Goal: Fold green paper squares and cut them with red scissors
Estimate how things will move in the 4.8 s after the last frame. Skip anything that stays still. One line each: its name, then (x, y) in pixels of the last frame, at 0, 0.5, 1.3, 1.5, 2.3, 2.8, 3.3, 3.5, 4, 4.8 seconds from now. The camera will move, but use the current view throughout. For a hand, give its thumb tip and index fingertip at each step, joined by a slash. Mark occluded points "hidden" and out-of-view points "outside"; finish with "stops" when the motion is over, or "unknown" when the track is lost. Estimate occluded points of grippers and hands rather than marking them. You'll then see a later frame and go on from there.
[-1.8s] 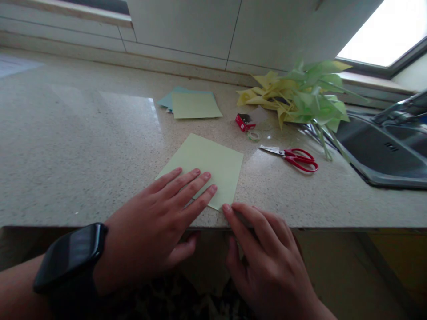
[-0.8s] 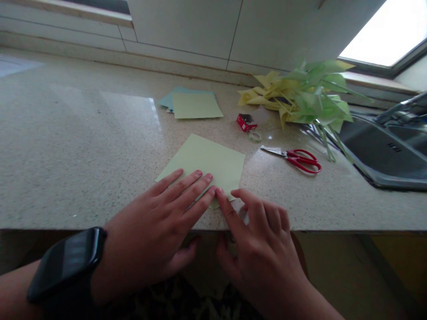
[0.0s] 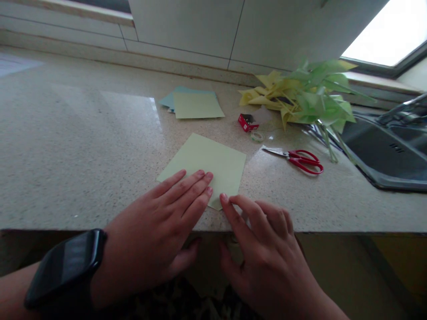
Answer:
left hand: (198, 234)/(214, 196) (198, 233)/(219, 194) (201, 242)/(219, 196) (201, 238)/(219, 195) (199, 235)/(223, 204) (198, 235)/(224, 205) (199, 241)/(222, 206) (200, 240)/(219, 206) (199, 239)/(221, 205) (198, 241)/(227, 207)
right hand: (228, 236)/(224, 199) (241, 242)/(230, 215) (231, 232)/(223, 198) (227, 229)/(222, 193) (227, 230)/(223, 192) (225, 241)/(223, 207) (225, 241)/(223, 206) (231, 251)/(225, 215) (226, 251)/(226, 214) (237, 244)/(232, 210)

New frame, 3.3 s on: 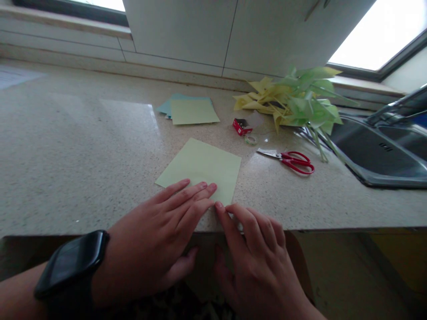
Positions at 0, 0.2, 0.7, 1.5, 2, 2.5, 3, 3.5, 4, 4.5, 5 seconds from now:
right hand: (221, 241)/(219, 207) (227, 249)/(221, 216) (223, 250)/(222, 214) (233, 243)/(227, 210) (234, 243)/(226, 218) (237, 245)/(226, 220) (237, 244)/(226, 219) (234, 241)/(224, 214) (232, 237)/(221, 210) (230, 234)/(220, 203) (220, 231)/(215, 194)

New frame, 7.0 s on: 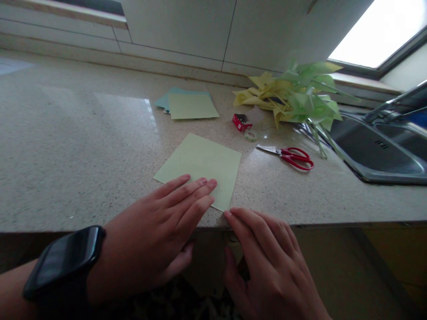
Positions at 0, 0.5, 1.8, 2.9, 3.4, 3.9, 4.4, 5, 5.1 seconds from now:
right hand: (235, 241)/(227, 216) (230, 237)/(224, 209) (233, 236)/(223, 209) (229, 231)/(219, 201) (222, 226)/(216, 190) (217, 229)/(215, 192) (224, 227)/(220, 197) (230, 231)/(222, 209) (229, 228)/(223, 203)

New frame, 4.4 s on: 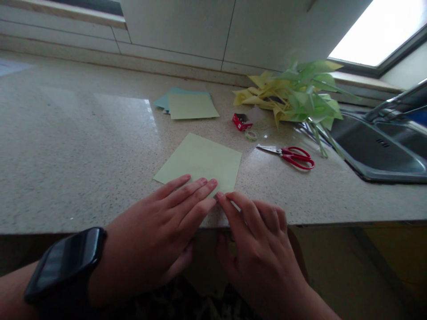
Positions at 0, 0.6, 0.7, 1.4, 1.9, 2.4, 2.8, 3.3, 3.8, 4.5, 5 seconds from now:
right hand: (225, 227)/(221, 197) (231, 231)/(223, 209) (230, 229)/(223, 203) (240, 233)/(226, 214) (237, 233)/(227, 213) (234, 231)/(225, 209) (231, 227)/(222, 205) (226, 226)/(219, 196) (220, 227)/(216, 189) (238, 239)/(227, 215) (235, 237)/(226, 214)

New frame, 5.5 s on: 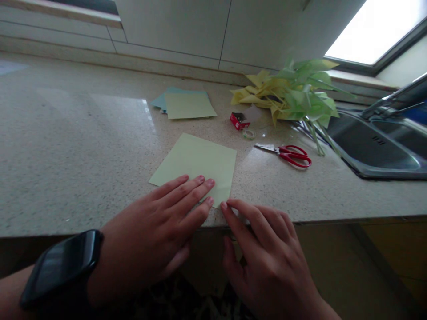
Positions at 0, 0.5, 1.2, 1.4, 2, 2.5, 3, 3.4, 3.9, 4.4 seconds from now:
right hand: (231, 232)/(223, 209) (225, 230)/(219, 199) (237, 236)/(223, 211) (235, 233)/(221, 208) (228, 226)/(217, 201) (224, 224)/(214, 192) (219, 226)/(213, 189) (218, 226)/(213, 189) (230, 226)/(219, 198) (221, 233)/(216, 201)

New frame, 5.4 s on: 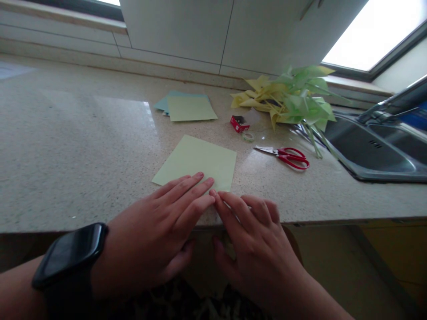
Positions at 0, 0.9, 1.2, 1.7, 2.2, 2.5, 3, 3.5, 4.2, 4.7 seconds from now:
light green paper square: (197, 170) (196, 170) (197, 170) (196, 170) (196, 170) (198, 165) (201, 161) stops
left hand: (190, 234)/(218, 200) (190, 233)/(215, 191) (193, 232)/(215, 192) (191, 233)/(214, 189) (192, 233)/(213, 189) (201, 224)/(213, 198) (204, 212)/(210, 196) (202, 213)/(213, 189) (202, 211)/(211, 180) (204, 210)/(210, 180)
right hand: (217, 232)/(213, 198) (217, 230)/(213, 196) (217, 234)/(217, 191) (208, 235)/(216, 185) (205, 236)/(209, 184) (209, 233)/(209, 183) (222, 220)/(214, 187) (224, 224)/(217, 187) (220, 226)/(216, 176) (218, 223)/(214, 175)

